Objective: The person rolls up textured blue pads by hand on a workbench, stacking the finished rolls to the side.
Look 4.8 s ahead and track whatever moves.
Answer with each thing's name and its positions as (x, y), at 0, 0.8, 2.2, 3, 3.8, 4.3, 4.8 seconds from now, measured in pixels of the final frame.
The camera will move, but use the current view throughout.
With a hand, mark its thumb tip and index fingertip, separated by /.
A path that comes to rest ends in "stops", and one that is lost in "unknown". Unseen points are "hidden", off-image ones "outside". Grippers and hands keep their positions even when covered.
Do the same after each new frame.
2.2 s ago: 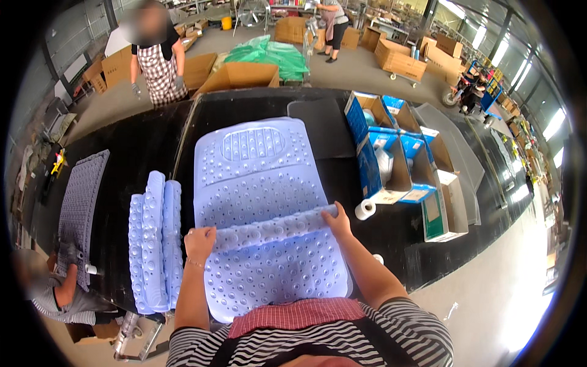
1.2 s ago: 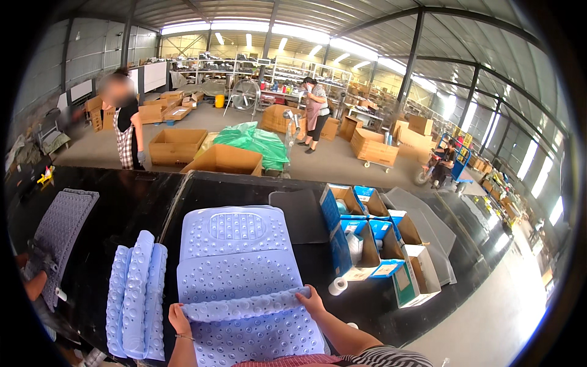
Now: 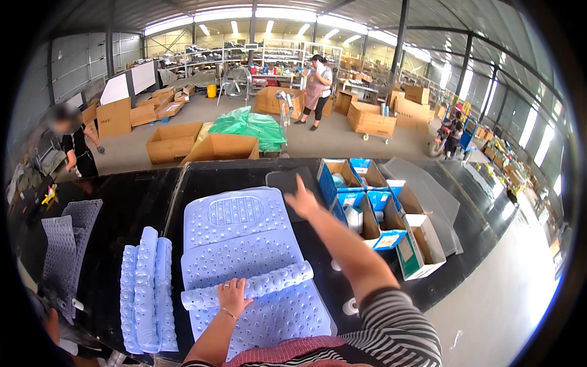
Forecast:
blue textured bath mat: (249, 285) (240, 270) (264, 314) (266, 327) (274, 334) (272, 331) (261, 323)
roll of clear wrapping film: (351, 306) (351, 306) (351, 306) (277, 294) (285, 332) (275, 328) (254, 305)
left hand: (251, 301)/(244, 281) (250, 270)/(237, 261) (255, 332)/(247, 313) (273, 341)/(259, 322) (264, 321)/(266, 320) (266, 323)/(263, 323) (270, 334)/(254, 322)
right hand: (285, 202)/(298, 183) (256, 258)/(261, 254) (327, 284)/(324, 272) (277, 295)/(275, 291) (277, 334)/(277, 314) (272, 328)/(271, 313) (253, 305)/(249, 293)

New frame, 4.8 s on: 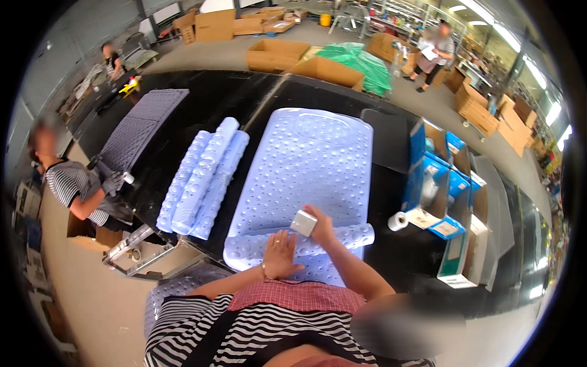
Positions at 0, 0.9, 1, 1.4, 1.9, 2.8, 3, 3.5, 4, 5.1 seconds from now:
blue textured bath mat: (299, 244) (293, 201) (289, 198) (289, 185) (295, 234) (297, 241) (300, 218) (300, 250) (301, 222) (297, 250)
roll of clear wrapping film: (304, 223) (308, 200) (305, 190) (305, 208) (317, 244) (315, 247) (307, 210) (313, 267) (308, 247) (312, 270)
left hand: (301, 259)/(294, 240) (301, 213)/(294, 191) (301, 210)/(293, 187) (295, 202)/(293, 176) (304, 241)/(299, 226) (303, 251)/(300, 230) (295, 239)/(293, 215) (295, 259)/(293, 240) (296, 234)/(293, 213) (296, 262)/(294, 241)
right hand: (302, 224)/(305, 210) (307, 198)/(305, 190) (305, 189)/(303, 182) (305, 208)/(303, 199) (312, 245)/(310, 237) (312, 243)/(307, 239) (302, 213)/(304, 199) (303, 265)/(303, 255) (300, 248)/(301, 232) (308, 261)/(305, 254)

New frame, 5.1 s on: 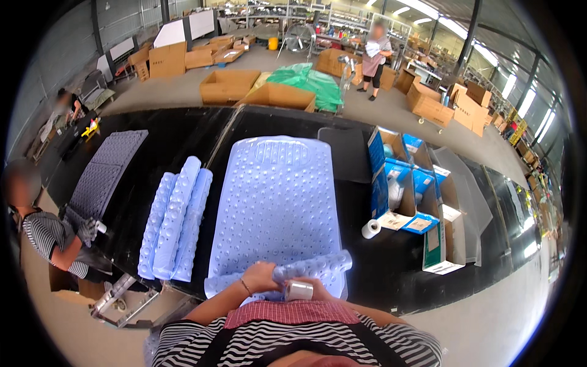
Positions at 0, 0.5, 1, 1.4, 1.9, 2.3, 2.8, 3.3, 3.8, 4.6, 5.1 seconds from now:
blue textured bath mat: (280, 275) (266, 247) (264, 264) (262, 254) (257, 253) (131, 224) (148, 210) (161, 219) stops
blue textured bath mat: (277, 209) (277, 209) (277, 209) (277, 209) (277, 209) (277, 209) (277, 209) (277, 209) (279, 223) (293, 241) (247, 320)
roll of clear wrapping film: (299, 291) (281, 265) (290, 258) (290, 254) (339, 264) (372, 281) (376, 285) (367, 284) stops
left hand: (281, 286)/(274, 267) (274, 257)/(266, 239) (286, 272)/(279, 249) (281, 260)/(283, 238) (277, 261)/(275, 237) (189, 214)/(172, 187) (164, 211)/(157, 200) (210, 230)/(209, 225) (255, 279)/(257, 269) (270, 285)/(290, 286) (141, 363)/(140, 345)
right hand: (293, 283)/(288, 278) (278, 265)/(275, 251) (287, 260)/(284, 250) (287, 256)/(284, 245) (343, 264)/(339, 261) (379, 280)/(379, 281) (384, 284)/(391, 279) (370, 286)/(376, 277) (329, 281)/(341, 271) (305, 259)/(301, 259) (309, 228)/(306, 221)

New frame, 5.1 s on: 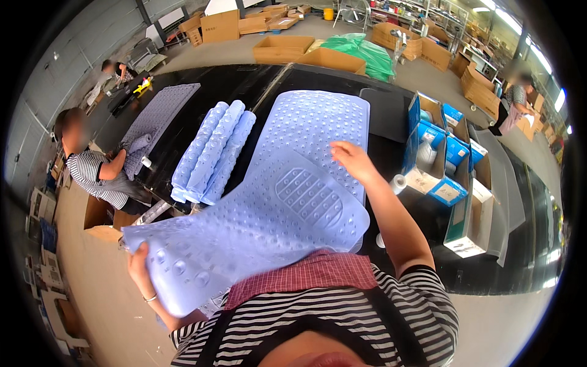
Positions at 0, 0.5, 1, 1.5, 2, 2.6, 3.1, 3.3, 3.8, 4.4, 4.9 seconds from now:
blue textured bath mat: (252, 225) (265, 197) (291, 109) (306, 143) (300, 142) (295, 144) (289, 156) (289, 158) (291, 158) (316, 155) (315, 153)
left hand: (143, 244)/(150, 233) (187, 132)/(195, 131) (212, 25)/(228, 27) (291, 207)/(294, 195) (279, 206)/(281, 207) (298, 193)/(298, 189) (297, 223)/(294, 219) (298, 222)/(294, 219) (299, 212)/(293, 208) (295, 217)/(301, 208) (296, 215)/(300, 206)
right hand: (332, 157)/(332, 153) (328, 169)/(336, 170) (346, 167)/(346, 164) (347, 198)/(342, 202) (351, 219)/(344, 223) (318, 211)/(321, 195) (318, 230)/(321, 219) (320, 229)/(322, 220) (318, 217)/(327, 216) (320, 215)/(333, 215) (327, 211)/(339, 202)

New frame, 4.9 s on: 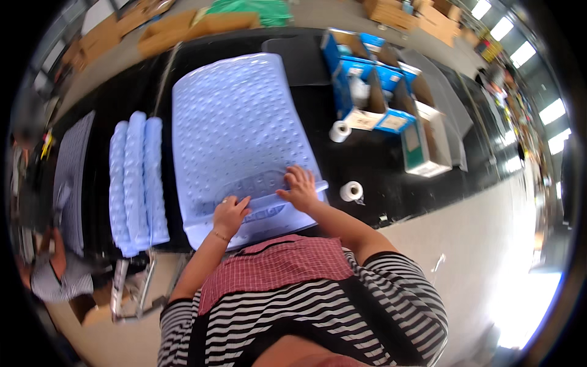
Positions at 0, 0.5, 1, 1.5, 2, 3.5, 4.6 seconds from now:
blue textured bath mat: (240, 142) (229, 149) (230, 151) (246, 143) (239, 145) (242, 154) (242, 141)
left hand: (248, 212)/(248, 200) (244, 208)/(237, 204) (236, 207)/(224, 208) (237, 217)/(234, 206) (236, 218)/(232, 205) (245, 182)/(239, 173) (239, 161)/(231, 149)
right hand: (277, 192)/(285, 176) (271, 197)/(274, 174) (270, 196)/(276, 172) (263, 195)/(270, 172) (264, 199)/(269, 192) (256, 174)/(256, 163) (247, 156)/(249, 142)

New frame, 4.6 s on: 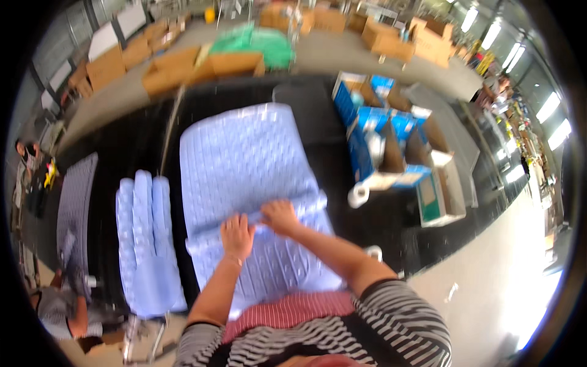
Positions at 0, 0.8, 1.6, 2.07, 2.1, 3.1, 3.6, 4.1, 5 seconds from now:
blue textured bath mat: (255, 206) (248, 203) (247, 188) (263, 251) (263, 250) (250, 205) (264, 247) (257, 232) (256, 223)
left hand: (254, 228)/(245, 217) (251, 205)/(242, 202) (237, 203)/(230, 188) (260, 262)/(244, 243) (259, 260)/(243, 242) (250, 221)/(241, 203) (271, 252)/(256, 243) (203, 238)/(198, 231) (252, 224)/(245, 213)
right hand: (262, 222)/(263, 207) (263, 211)/(263, 196) (263, 197)/(260, 177) (278, 258)/(274, 237) (278, 257)/(273, 235) (267, 212)/(263, 190) (284, 253)/(279, 230) (269, 224)/(272, 214) (296, 208)/(296, 193)

